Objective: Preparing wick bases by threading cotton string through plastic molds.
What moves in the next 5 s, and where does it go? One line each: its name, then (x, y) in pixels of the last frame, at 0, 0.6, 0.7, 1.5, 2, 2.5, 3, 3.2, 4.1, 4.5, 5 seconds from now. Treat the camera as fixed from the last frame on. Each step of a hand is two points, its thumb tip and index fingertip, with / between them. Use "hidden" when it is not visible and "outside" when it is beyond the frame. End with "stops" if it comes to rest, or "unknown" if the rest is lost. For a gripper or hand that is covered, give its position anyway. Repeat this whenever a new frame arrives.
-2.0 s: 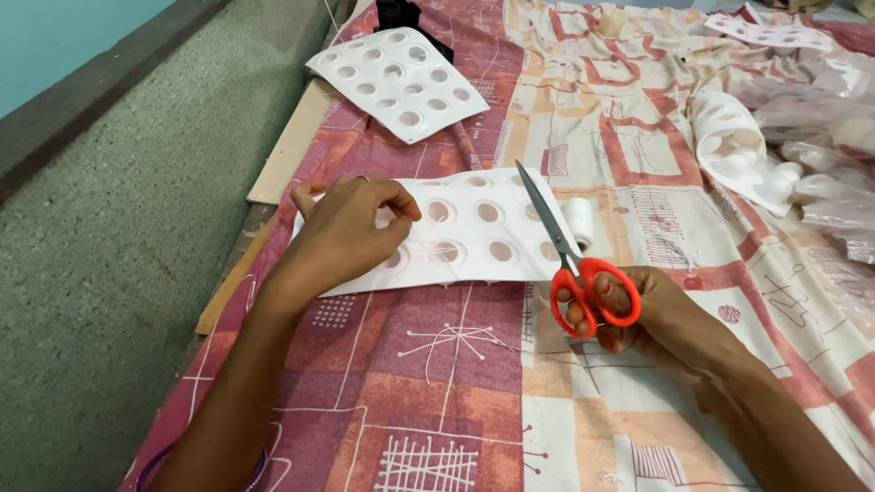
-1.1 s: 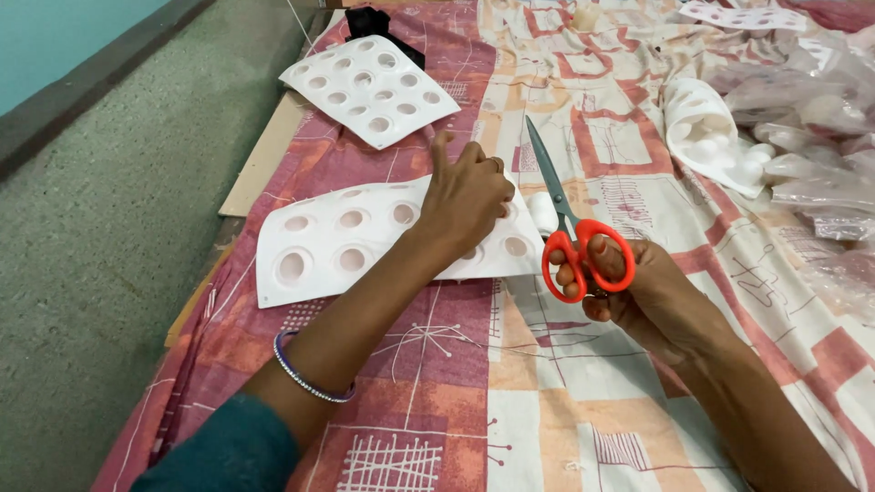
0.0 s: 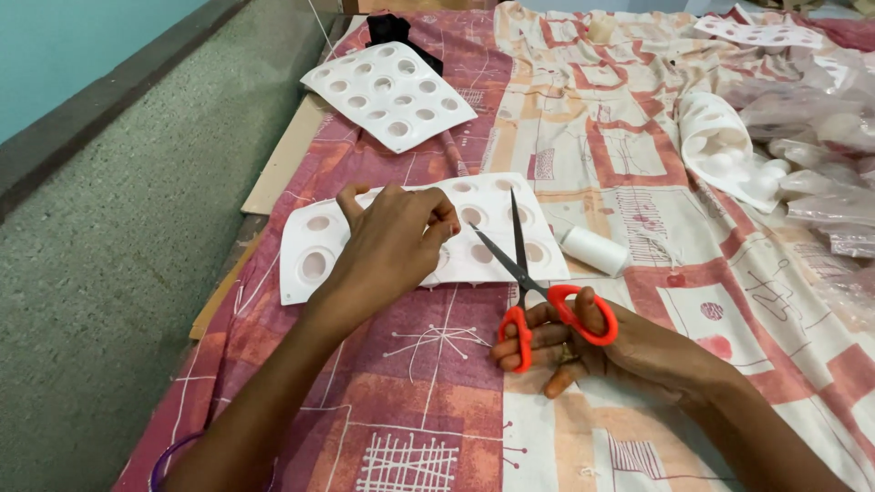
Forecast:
orange-handled scissors: (532, 288) (524, 275) (531, 273) (595, 229) (626, 219) (555, 269) (517, 286) (519, 269) (586, 233) (616, 220) (610, 222)
white thread spool: (595, 250) (589, 251) (589, 251) (576, 288) (583, 288) (580, 277) (578, 265) stops
left hand: (450, 224)/(451, 230) (441, 244)/(440, 247) (435, 242)/(437, 247) (441, 218)/(447, 214) (528, 234)/(522, 234) (451, 205)/(449, 206) (429, 212)/(426, 216) (431, 225)/(427, 226) (404, 207)/(410, 203) (511, 230)/(519, 225) (514, 220)/(516, 218)
right hand: (559, 303)/(512, 329) (552, 295)/(527, 314) (558, 298)/(542, 314) (627, 239)/(586, 263) (628, 242)/(594, 247) (615, 277)/(531, 297) (598, 278)/(510, 321) (570, 266)/(518, 304) (610, 250)/(589, 264) (658, 226)/(633, 244) (640, 232)/(623, 249)

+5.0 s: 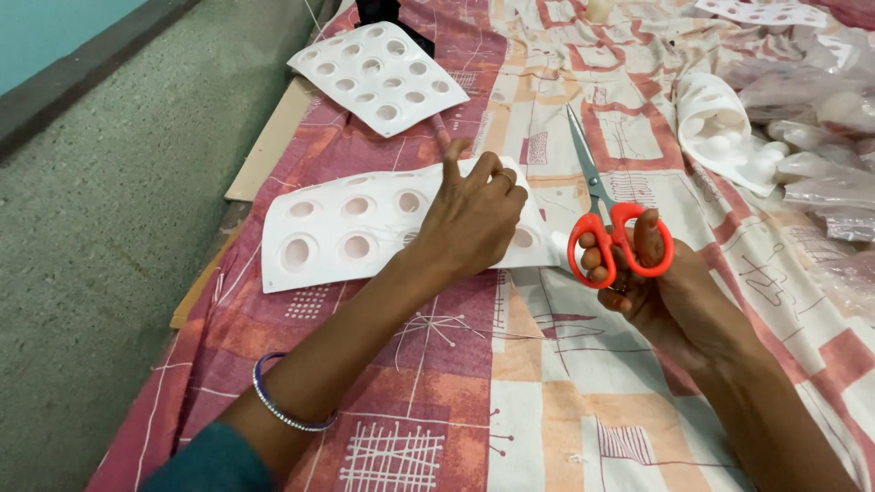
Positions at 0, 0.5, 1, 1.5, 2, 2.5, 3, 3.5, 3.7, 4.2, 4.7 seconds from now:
orange-handled scissors: (603, 204) (512, 290) (510, 259) (515, 260) (533, 251) (587, 210) (637, 240) (612, 248) stops
white thread spool: (566, 249) (564, 203) (560, 176) stops
bunch of cut white strings: (426, 247) (426, 247) (426, 247) (426, 247) (426, 247) (426, 247) (426, 247) (426, 247) (426, 247) (427, 241) (478, 304)
left hand: (506, 206)/(508, 204) (429, 181)/(425, 178) (428, 230)/(423, 230) (421, 242)/(418, 246) (388, 210)/(391, 210) (381, 198)/(384, 194) (371, 184)/(372, 183) (357, 184)/(362, 189) (353, 186)/(358, 188) (354, 193)/(359, 188) (357, 191)/(358, 193)
right hand: (635, 217)/(617, 234) (585, 289)/(494, 333) (540, 265)/(502, 297) (542, 276)/(517, 304) (560, 263)/(535, 286) (622, 220)/(577, 249) (670, 247)/(682, 254) (501, 251)/(504, 221) (414, 252)/(418, 207) (423, 237)/(423, 225) (506, 297)/(502, 280)

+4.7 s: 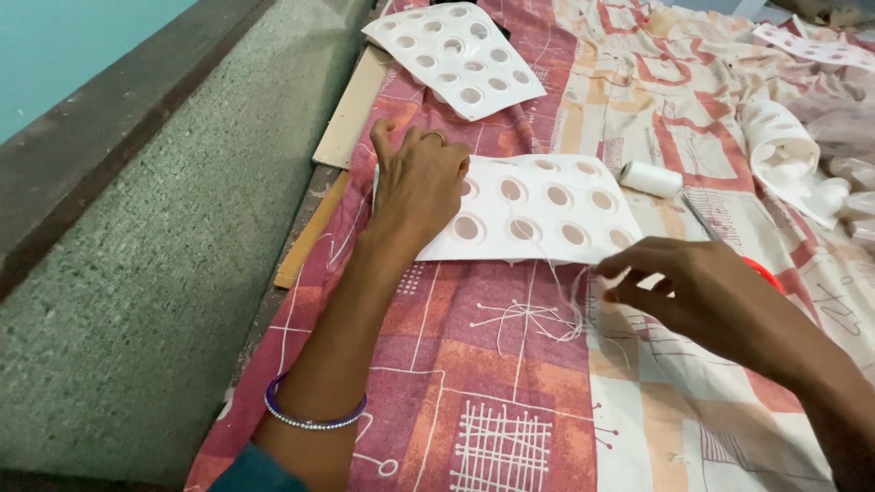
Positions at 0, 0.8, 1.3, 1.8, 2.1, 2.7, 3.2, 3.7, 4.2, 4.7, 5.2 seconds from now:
bunch of cut white strings: (569, 298) (561, 302) (561, 313) (561, 318) (542, 321) (547, 321) (556, 306) (569, 261) (591, 247) (585, 255) (562, 277)
thin metal needle: hidden hidden hidden hidden hidden hidden hidden hidden (586, 246) (572, 226) (559, 237)
left hand: (459, 173)/(459, 174) (530, 241)/(529, 224) (514, 236)/(520, 236) (537, 237)/(538, 232) (535, 236)/(537, 227) (539, 239)/(542, 229) (549, 242)/(551, 231) (562, 260)/(570, 246) (562, 268)/(565, 253) (537, 222)/(530, 218) (537, 205)/(527, 201)
right hand: (613, 293)/(604, 276) (581, 268)/(569, 254) (590, 305)/(575, 289) (594, 299)/(582, 286) (554, 327)/(539, 315) (573, 321)/(555, 313) (563, 301)/(558, 289) (590, 244)/(582, 246) (632, 211)/(620, 213) (629, 230)/(622, 236) (595, 275)/(605, 283)

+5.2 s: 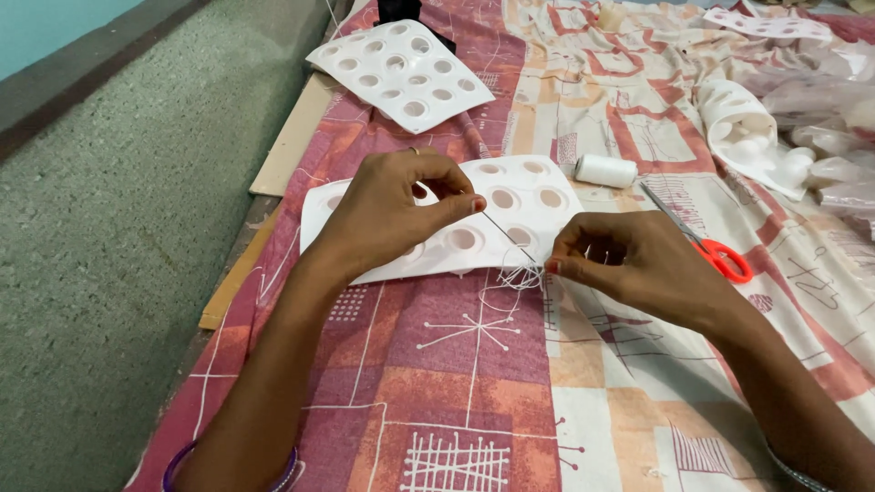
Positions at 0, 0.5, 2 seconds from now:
bunch of cut white strings: (522, 275) (518, 280) (538, 266)
thin metal needle: (506, 234) (500, 221) (530, 234)
left hand: (478, 203)/(469, 201) (475, 189)/(467, 189) (509, 231)/(500, 228)
right hand: (552, 269)/(565, 276) (536, 273)/(529, 261) (549, 248)/(540, 239)

